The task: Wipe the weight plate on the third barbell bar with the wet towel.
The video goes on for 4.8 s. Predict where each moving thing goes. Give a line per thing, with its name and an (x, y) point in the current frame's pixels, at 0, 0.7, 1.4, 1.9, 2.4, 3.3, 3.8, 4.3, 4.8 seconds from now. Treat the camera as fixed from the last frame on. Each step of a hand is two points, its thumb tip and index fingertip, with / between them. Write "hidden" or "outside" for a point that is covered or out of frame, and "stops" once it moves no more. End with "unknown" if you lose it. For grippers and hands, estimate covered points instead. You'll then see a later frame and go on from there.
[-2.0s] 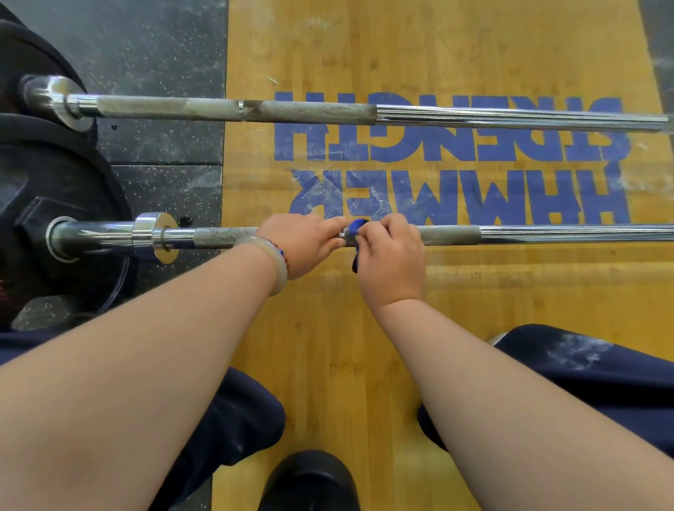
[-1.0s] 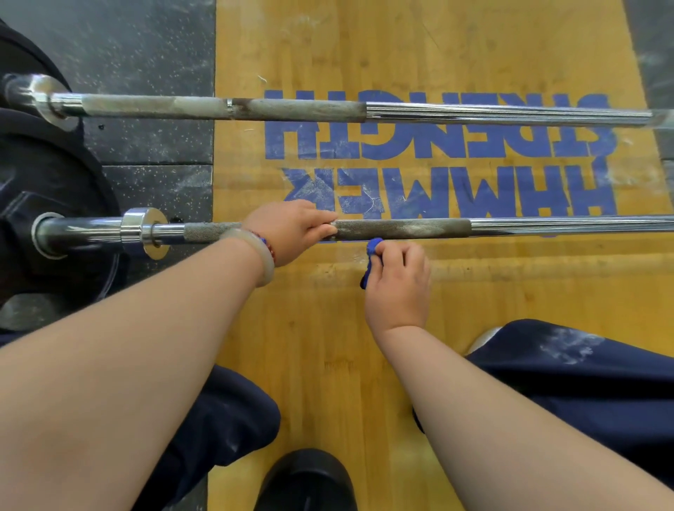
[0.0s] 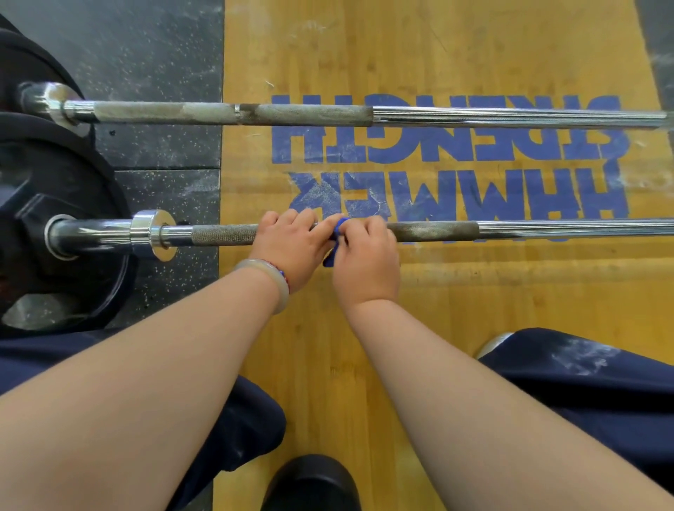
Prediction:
blue and dark grey towel: (339, 240) (344, 236) (362, 242) (353, 219) (349, 210) (356, 249) (371, 255) (361, 264) (361, 256)
left hand: (334, 233)/(339, 205) (333, 232)/(338, 207) (333, 234)/(336, 209) (332, 235)/(330, 211) stops
right hand: (345, 238)/(341, 240) (356, 244)/(347, 238) (395, 211)/(389, 207) (348, 244)/(352, 213) (332, 219)/(349, 184) (371, 226)/(373, 225) (390, 219)/(384, 242) (365, 224)/(367, 212) (359, 262)/(357, 245)

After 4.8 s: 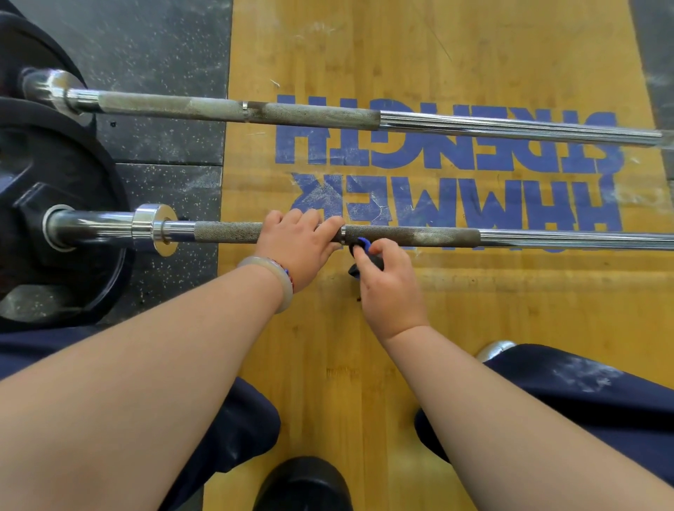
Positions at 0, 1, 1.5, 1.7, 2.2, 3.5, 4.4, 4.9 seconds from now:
blue and dark grey towel: (364, 259) (366, 257) (368, 264) (359, 250) (383, 243) (392, 233) (427, 236) (445, 231)
left hand: (337, 236)/(335, 213) (337, 235)/(337, 211) (337, 237)/(336, 213) (339, 235)/(339, 211) (341, 233)/(341, 212) (366, 235)/(360, 210) (383, 220)/(372, 223) (386, 216)/(373, 223)
right hand: (362, 265)/(360, 248) (377, 280)/(368, 241) (378, 292)/(368, 250) (372, 282)/(360, 241) (388, 259)/(390, 213) (398, 238)/(405, 211) (411, 228)/(413, 235) (436, 194)/(432, 213)

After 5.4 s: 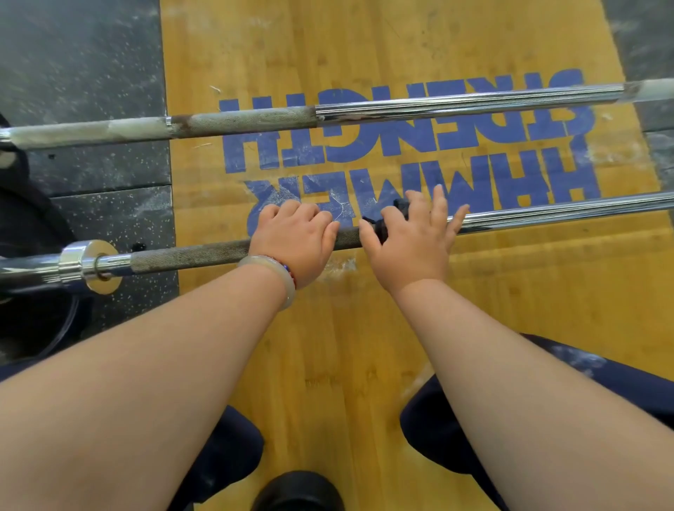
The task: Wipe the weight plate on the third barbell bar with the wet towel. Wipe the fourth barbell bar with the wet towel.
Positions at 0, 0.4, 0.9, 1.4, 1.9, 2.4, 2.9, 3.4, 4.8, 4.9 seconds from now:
blue and dark grey towel: (392, 221) (379, 247) (371, 242) (357, 233) (347, 253) (361, 230) (385, 209) outside hidden hidden
left hand: (332, 220)/(326, 222) (332, 219)/(325, 226) (330, 219)/(324, 226) (330, 219)/(323, 226) (331, 217)/(319, 227) (325, 212)/(319, 228) (348, 168)/(327, 189) outside unknown
right hand: (370, 222)/(386, 230) (404, 205)/(405, 225) (395, 212)/(391, 227) (364, 225)/(360, 230) (370, 222)/(369, 230) (359, 219)/(370, 227) (395, 126)/(407, 158) outside unknown

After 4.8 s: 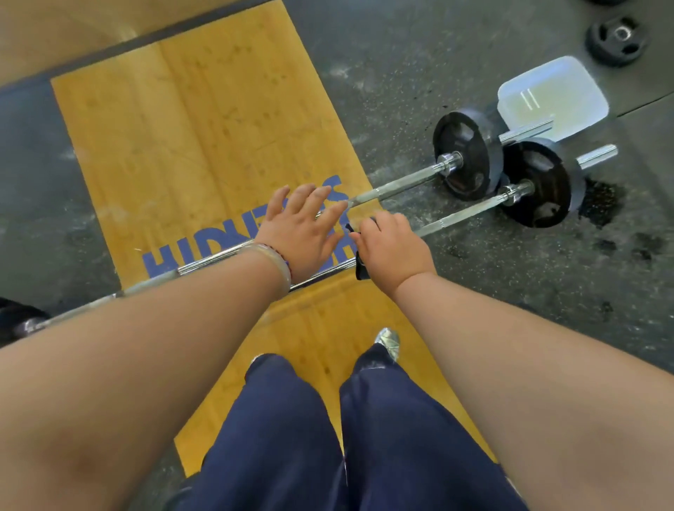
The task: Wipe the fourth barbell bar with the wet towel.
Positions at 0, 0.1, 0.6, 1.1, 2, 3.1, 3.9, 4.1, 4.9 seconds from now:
blue and dark grey towel: (361, 258) (375, 250) (396, 198) (435, 161) (460, 191) (450, 212) (445, 218) (449, 218) (455, 217)
left hand: (339, 230)/(342, 198) (355, 221)/(357, 187) (375, 175)/(376, 145) (430, 140)/(410, 126) (444, 177)/(432, 149) (442, 213)/(432, 200) (439, 217)/(430, 204) (441, 217)/(432, 204) (437, 225)/(427, 221)
right hand: (357, 229)/(371, 235) (370, 220)/(384, 228) (394, 172)/(403, 181) (429, 138)/(436, 147) (457, 170)/(463, 180) (453, 211)/(445, 203) (446, 214)/(445, 208) (449, 219)/(448, 209) (455, 212)/(453, 212)

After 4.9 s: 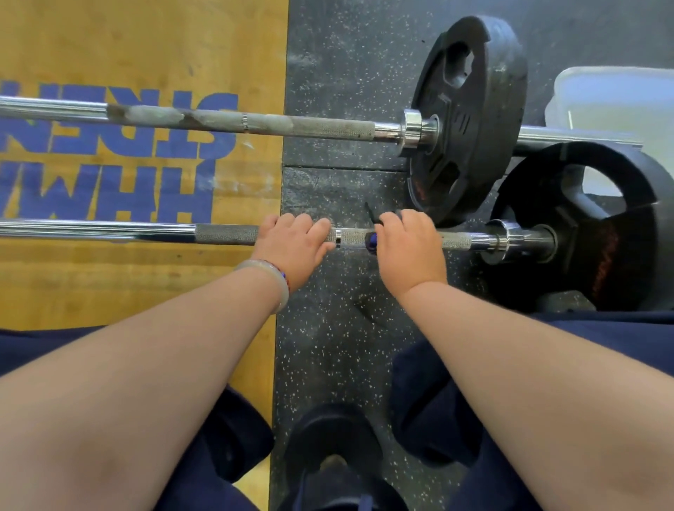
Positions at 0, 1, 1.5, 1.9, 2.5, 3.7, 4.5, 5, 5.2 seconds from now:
blue and dark grey towel: (376, 238) (381, 229) (384, 238) (381, 240) (376, 221) (367, 242) (385, 255) (377, 252) (361, 259)
left hand: (329, 237)/(321, 222) (325, 244)/(319, 234) (335, 236)/(329, 214) stops
right hand: (377, 225)/(379, 226) (377, 224)/(379, 226) (365, 235)/(362, 233) (358, 233)/(359, 224) (388, 183)/(391, 182) (389, 267)/(373, 222) (400, 252)/(393, 220) (397, 234)/(383, 225) (376, 252)/(365, 231)

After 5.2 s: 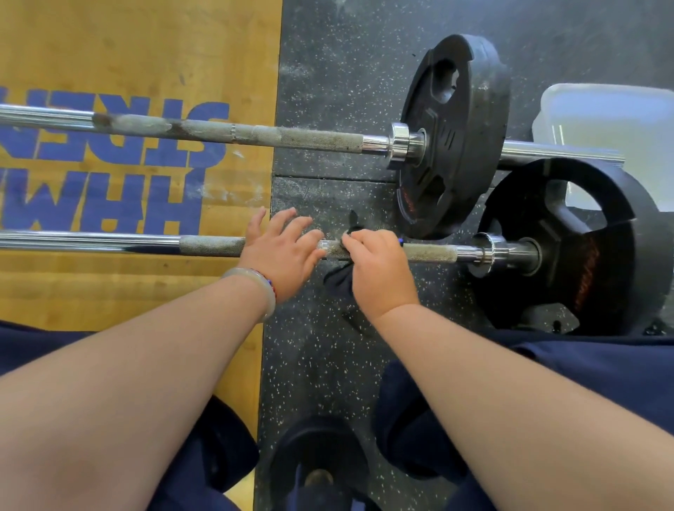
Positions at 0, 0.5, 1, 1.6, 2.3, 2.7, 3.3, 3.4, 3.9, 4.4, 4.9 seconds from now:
blue and dark grey towel: (348, 272) (361, 269) (377, 258) (411, 242) (357, 274) (384, 254) (379, 284) (398, 286) (419, 244) (375, 286) (358, 241)
left hand: (320, 245)/(321, 226) (320, 245)/(321, 226) (320, 243)/(320, 227) (318, 244)/(311, 234) (332, 250)/(322, 234) (347, 255)/(333, 234) (328, 260)/(332, 225) (330, 256)/(335, 221) (333, 252)/(330, 232) (317, 253)/(321, 224) (321, 249)/(325, 224)
right hand: (362, 265)/(351, 243) (377, 249)/(366, 234) (386, 247)/(376, 230) (414, 254)/(404, 234) (394, 260)/(383, 247) (392, 262)/(382, 251) (423, 259)/(413, 241) (432, 262)/(424, 240) (425, 254)/(422, 235) (408, 246)/(401, 229) (363, 251)/(351, 239)

